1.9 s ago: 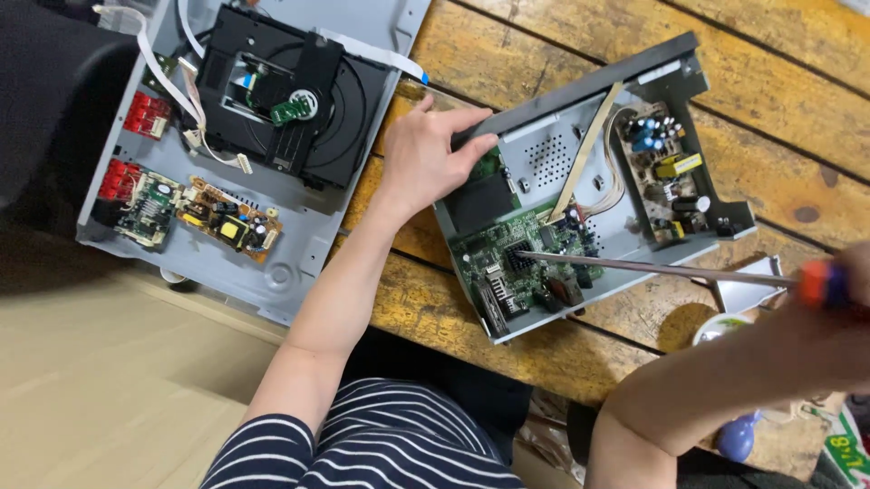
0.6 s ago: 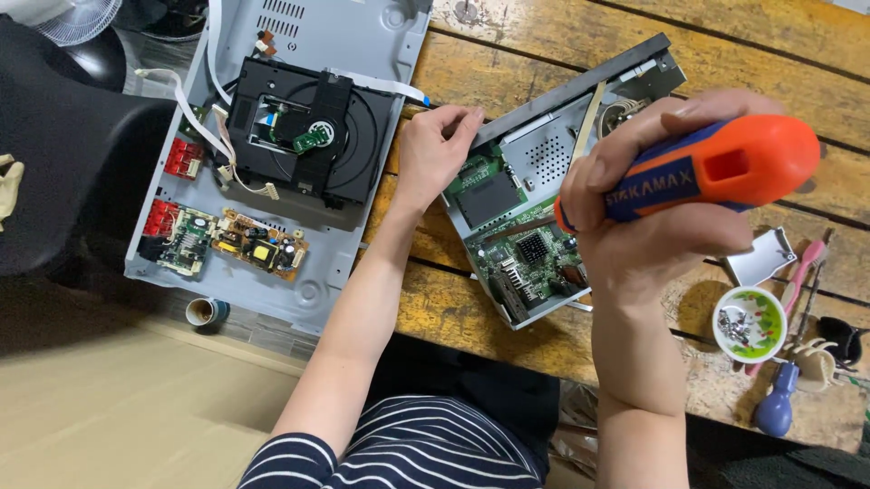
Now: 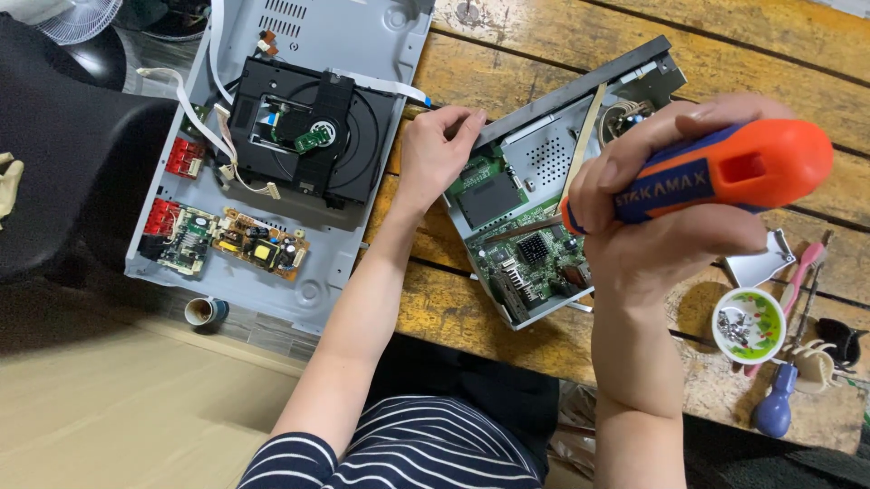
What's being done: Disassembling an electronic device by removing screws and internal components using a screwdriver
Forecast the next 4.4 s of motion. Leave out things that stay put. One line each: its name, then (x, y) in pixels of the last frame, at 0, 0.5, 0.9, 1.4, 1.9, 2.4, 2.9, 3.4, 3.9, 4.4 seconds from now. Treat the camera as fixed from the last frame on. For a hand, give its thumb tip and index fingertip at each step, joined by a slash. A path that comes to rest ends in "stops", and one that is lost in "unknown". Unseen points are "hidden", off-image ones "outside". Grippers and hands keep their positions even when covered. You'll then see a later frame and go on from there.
orange and blue screwdriver: (608, 205) (605, 204) (598, 204) (560, 194) (561, 205) (585, 198) (537, 148) (603, 188) (599, 190) (597, 179)
left hand: (484, 114)/(484, 123) (484, 115)/(483, 122) (484, 113)/(483, 120) (489, 208)/(532, 195) (513, 241)/(530, 201) (546, 246)/(509, 198) (516, 201)/(505, 189) (570, 247)/(553, 192) (564, 244)/(582, 180) (549, 231)/(560, 171)
right hand: (746, 244)/(688, 126) (743, 242)/(686, 119) (720, 240)/(669, 126) (477, 175)/(617, 115) (495, 221)/(582, 127) (553, 181)/(623, 178) (472, 163)/(620, 69) (553, 174)/(627, 106) (584, 218)/(688, 81) (603, 214)/(656, 68)

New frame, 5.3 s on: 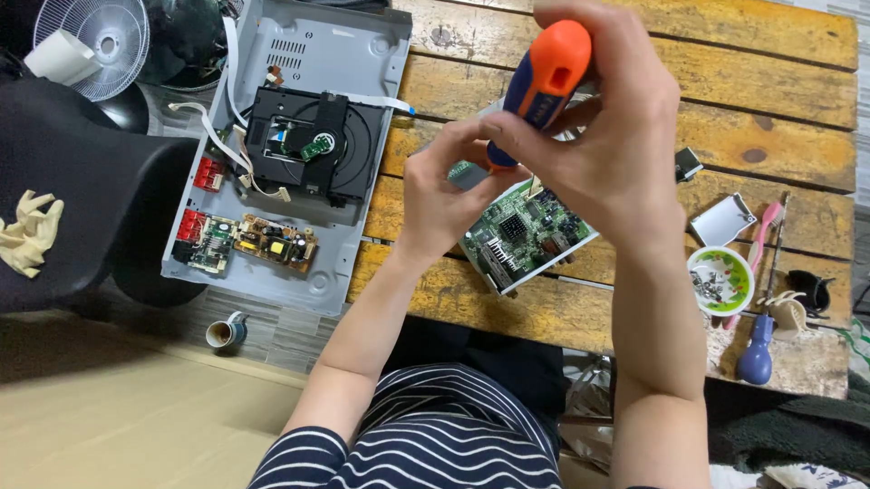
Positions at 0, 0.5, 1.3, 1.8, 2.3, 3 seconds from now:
orange and blue screwdriver: (525, 114) (536, 106) (541, 115) (548, 106) (542, 104) (554, 100)
left hand: (526, 175)/(501, 136) (526, 173)/(505, 132) (524, 175)/(522, 120) (521, 170)/(519, 127) (533, 174)/(519, 118) (528, 159)/(528, 113)
right hand: (488, 110)/(540, 27) (521, 110)/(572, 18) (544, 130)/(557, 29) (551, 112)/(572, 22) (540, 118)/(569, 9) (521, 94)/(595, 14)

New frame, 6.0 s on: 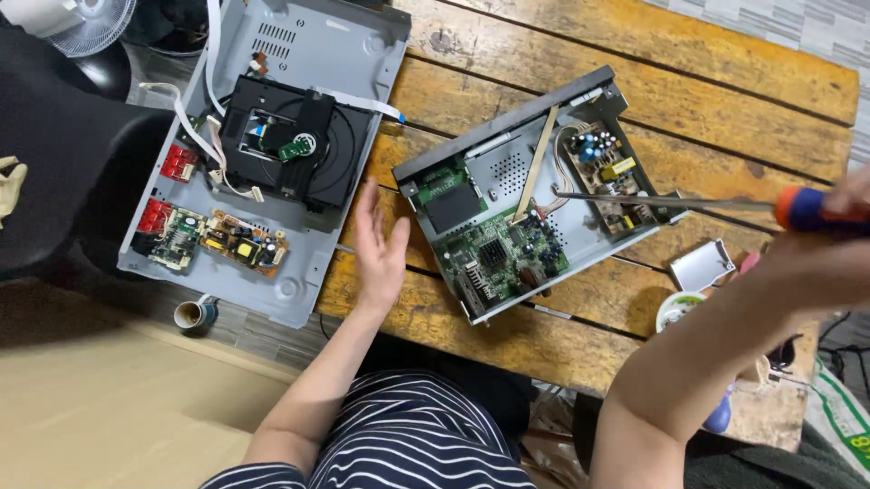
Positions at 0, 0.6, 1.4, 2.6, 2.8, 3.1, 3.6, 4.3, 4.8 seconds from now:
orange and blue screwdriver: (788, 208) (689, 142) (672, 140) (660, 147) (660, 145) (661, 145) (663, 145) (659, 143) (654, 144)
left hand: (404, 217)/(371, 180) (407, 185)/(394, 159) (408, 186)/(393, 159) (566, 194)/(580, 185) (566, 189)/(573, 184) stops
right hand: outside/(862, 223) (849, 92)/(850, 47) (824, 84)/(828, 40) (804, 85)/(775, 57) (801, 81)/(770, 52) (799, 79)/(769, 51) (807, 79)/(778, 57) (802, 76)/(773, 53) (776, 76)/(755, 52)

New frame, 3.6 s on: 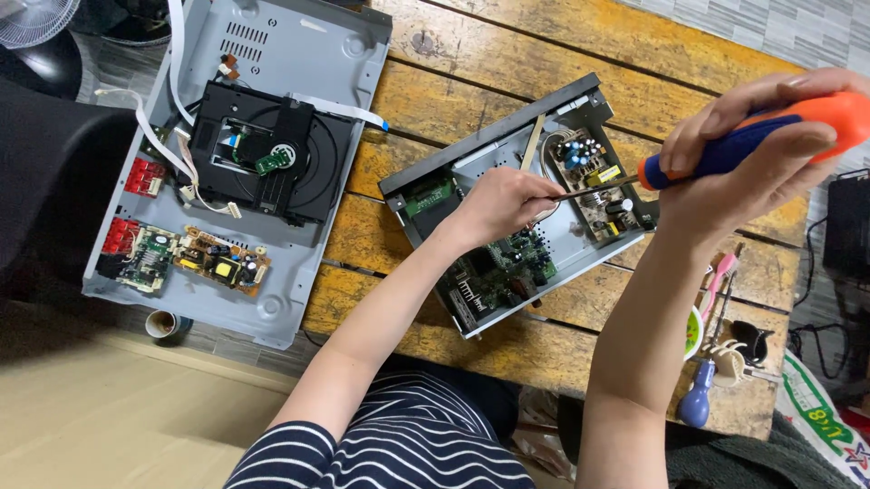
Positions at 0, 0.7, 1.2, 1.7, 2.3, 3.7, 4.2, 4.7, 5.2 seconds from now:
orange and blue screwdriver: (658, 171) (655, 170) (650, 171) (652, 169) (653, 167) (648, 159) (639, 171) (628, 173) (637, 141)
left hand: (556, 205)/(564, 201) (556, 204)/(564, 201) (556, 204)/(561, 201) (555, 204)/(565, 196) (554, 206)/(563, 199) (553, 206)/(559, 200) (549, 212)/(554, 203) (554, 211)/(551, 205) (630, 169)/(645, 137)
right hand: (817, 137)/(781, 102) (815, 136)/(778, 100) (793, 139)/(763, 100) (792, 124)/(777, 97) (787, 118)/(768, 91) (711, 83)/(842, 35) (745, 77)/(763, 98) (685, 145)/(770, 122) (698, 81)/(733, 73)

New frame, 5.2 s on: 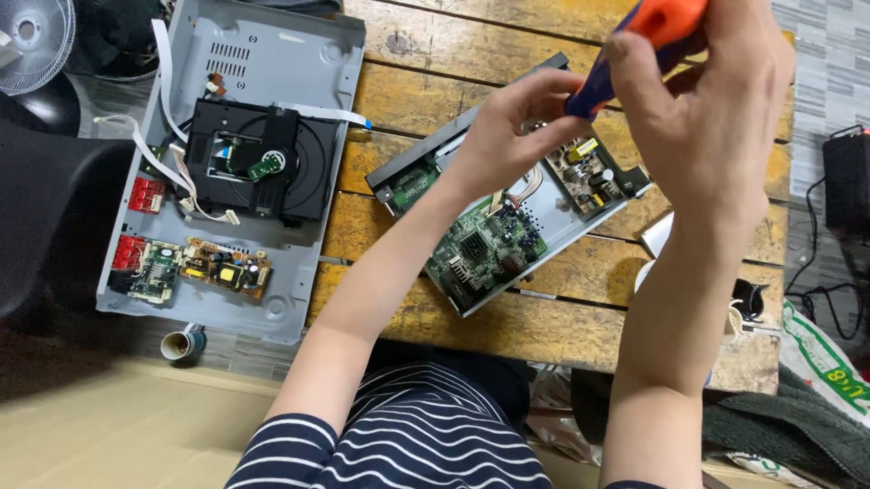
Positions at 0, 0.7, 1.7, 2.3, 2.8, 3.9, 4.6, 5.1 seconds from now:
orange and blue screwdriver: (587, 101) (582, 114) (607, 125) (613, 135) (619, 126) (619, 127) (618, 121) (747, 161)
left hand: (588, 130)/(597, 98) (605, 147)/(604, 104) (602, 153)/(607, 102) (598, 155)/(613, 111) (590, 152)/(595, 135) (606, 152)/(600, 134) (590, 156)/(585, 141) (500, 189)/(503, 195)
right hand: (628, 35)/(657, 23) (630, 75)/outside (638, 71)/(698, 17) (676, 110)/(724, 21) (647, 68)/(729, 12) (648, 80)/(746, 5) (664, 76)/outside outside/(841, 140)

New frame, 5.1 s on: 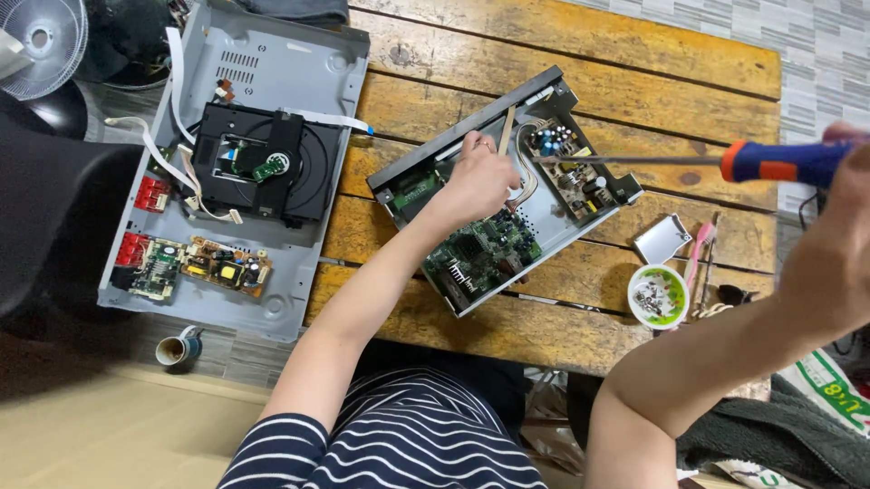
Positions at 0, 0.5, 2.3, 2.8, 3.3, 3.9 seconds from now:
orange and blue screwdriver: (739, 162) (774, 213) hidden hidden (797, 180) (671, 47)
left hand: (502, 193)/(505, 198) (498, 201)/(496, 189) (650, 298)/(648, 298) (421, 141)/(409, 121) (418, 164)/(422, 140) (421, 165)/(426, 138)
right hand: (867, 151)/(828, 142) outside/(852, 212) unknown

